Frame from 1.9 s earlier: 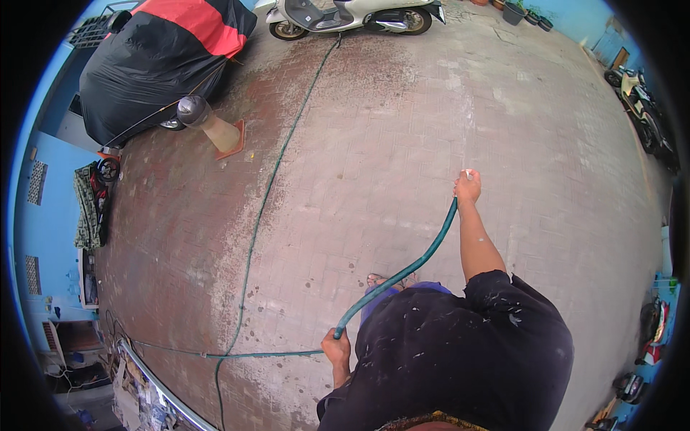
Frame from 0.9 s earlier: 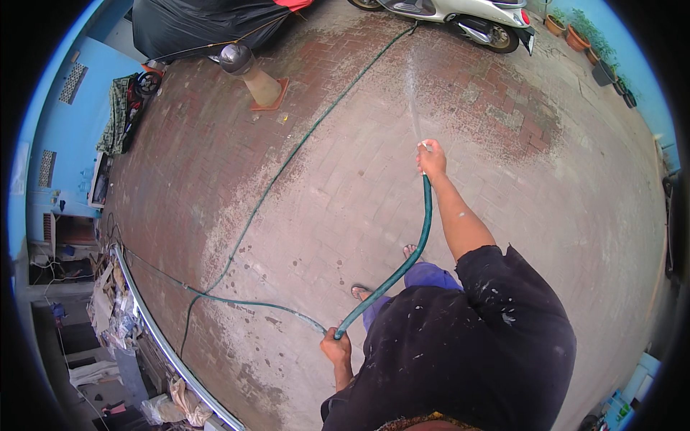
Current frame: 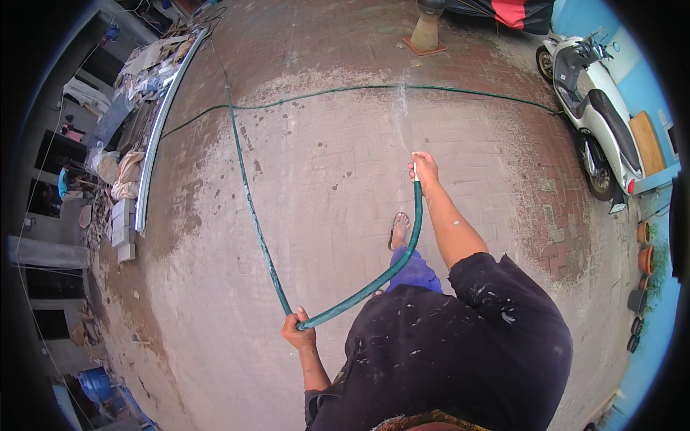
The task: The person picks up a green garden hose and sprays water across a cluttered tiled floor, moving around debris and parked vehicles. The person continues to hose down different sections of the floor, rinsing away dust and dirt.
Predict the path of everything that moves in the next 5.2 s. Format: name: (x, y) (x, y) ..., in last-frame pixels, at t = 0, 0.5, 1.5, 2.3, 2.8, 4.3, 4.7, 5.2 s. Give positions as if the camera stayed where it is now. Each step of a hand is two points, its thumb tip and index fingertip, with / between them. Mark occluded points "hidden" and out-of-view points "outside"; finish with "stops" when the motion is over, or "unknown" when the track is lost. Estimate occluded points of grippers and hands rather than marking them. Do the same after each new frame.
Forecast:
green garden hose: (378, 282) (391, 343) (491, 338) (524, 384) (514, 411) outside outside outside
left hand: (300, 308)/(302, 324) (343, 391)/(352, 402) (427, 328)/(414, 341) (488, 360)/(478, 360) (473, 387)/(466, 388) outside (514, 420)/(507, 418) (518, 429)/(513, 426)
right hand: (412, 154)/(414, 155) (352, 209)/(354, 206) (560, 277)/(558, 277) (595, 354)/(594, 354) (571, 401)/(570, 402) outside outside outside

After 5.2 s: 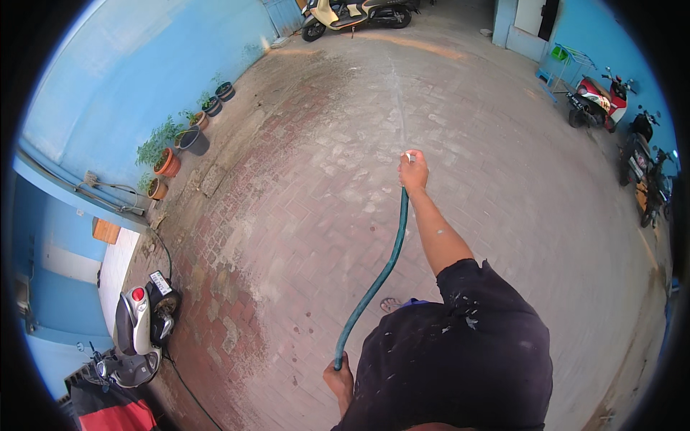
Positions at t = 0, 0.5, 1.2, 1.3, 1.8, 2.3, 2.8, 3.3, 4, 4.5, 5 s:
green garden hose: (381, 279) (399, 273) (441, 315) (449, 324) (463, 337) (453, 305) (459, 295) (469, 263) (470, 201) (454, 188) (470, 198)
left hand: (344, 353)/(346, 369) (347, 341)/(346, 360) (371, 366)/(366, 382) (376, 370)/(369, 385) (395, 379)/(388, 393) (408, 374)/(409, 386) (430, 374)/(435, 386) (428, 331)/(429, 347) (419, 231)/(417, 249) (422, 246)/(424, 262) (472, 280)/(478, 290)
right hand: (402, 155)/(406, 155) (450, 157)/(452, 159) (527, 224)/(528, 225) (536, 239)/(537, 240) (546, 255)/(547, 257) (485, 179)/(487, 179) (440, 181)/(439, 178) (487, 173)/(488, 175) (522, 165)/(524, 169) (462, 119)/(463, 120) (417, 121)/(416, 123)

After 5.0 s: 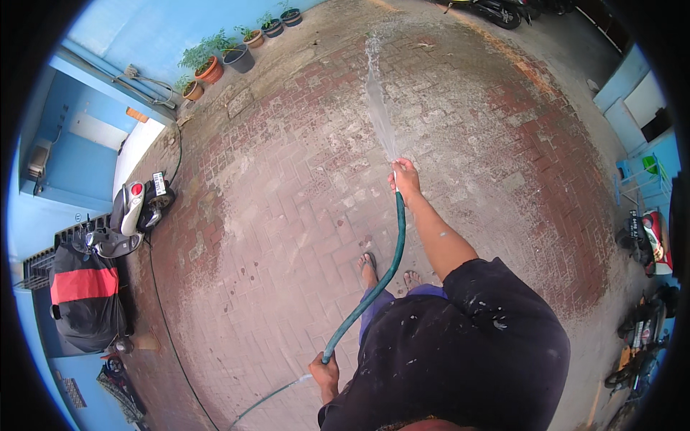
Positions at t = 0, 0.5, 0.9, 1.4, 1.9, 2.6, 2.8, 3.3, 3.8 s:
green garden hose: (382, 284) (386, 291) (381, 289) (359, 267) (326, 284) (302, 303) (311, 310) (320, 319) (339, 337)
left hand: (330, 350)/(330, 360) (347, 366)/(349, 375) (343, 364)/(345, 371) (327, 344)/(331, 354) (299, 350)/(305, 360) (288, 368)/(293, 374) (289, 370)/(294, 376) (288, 372)/(292, 379) (316, 391)/(323, 399)
right hand: (393, 162)/(394, 162) (385, 170)/(386, 168) (366, 160)/(366, 159) (350, 130)/(351, 128) (298, 165)/(301, 163) (277, 211)/(280, 210) (293, 214)/(296, 213) (318, 230)/(320, 234) (307, 247)/(311, 249)

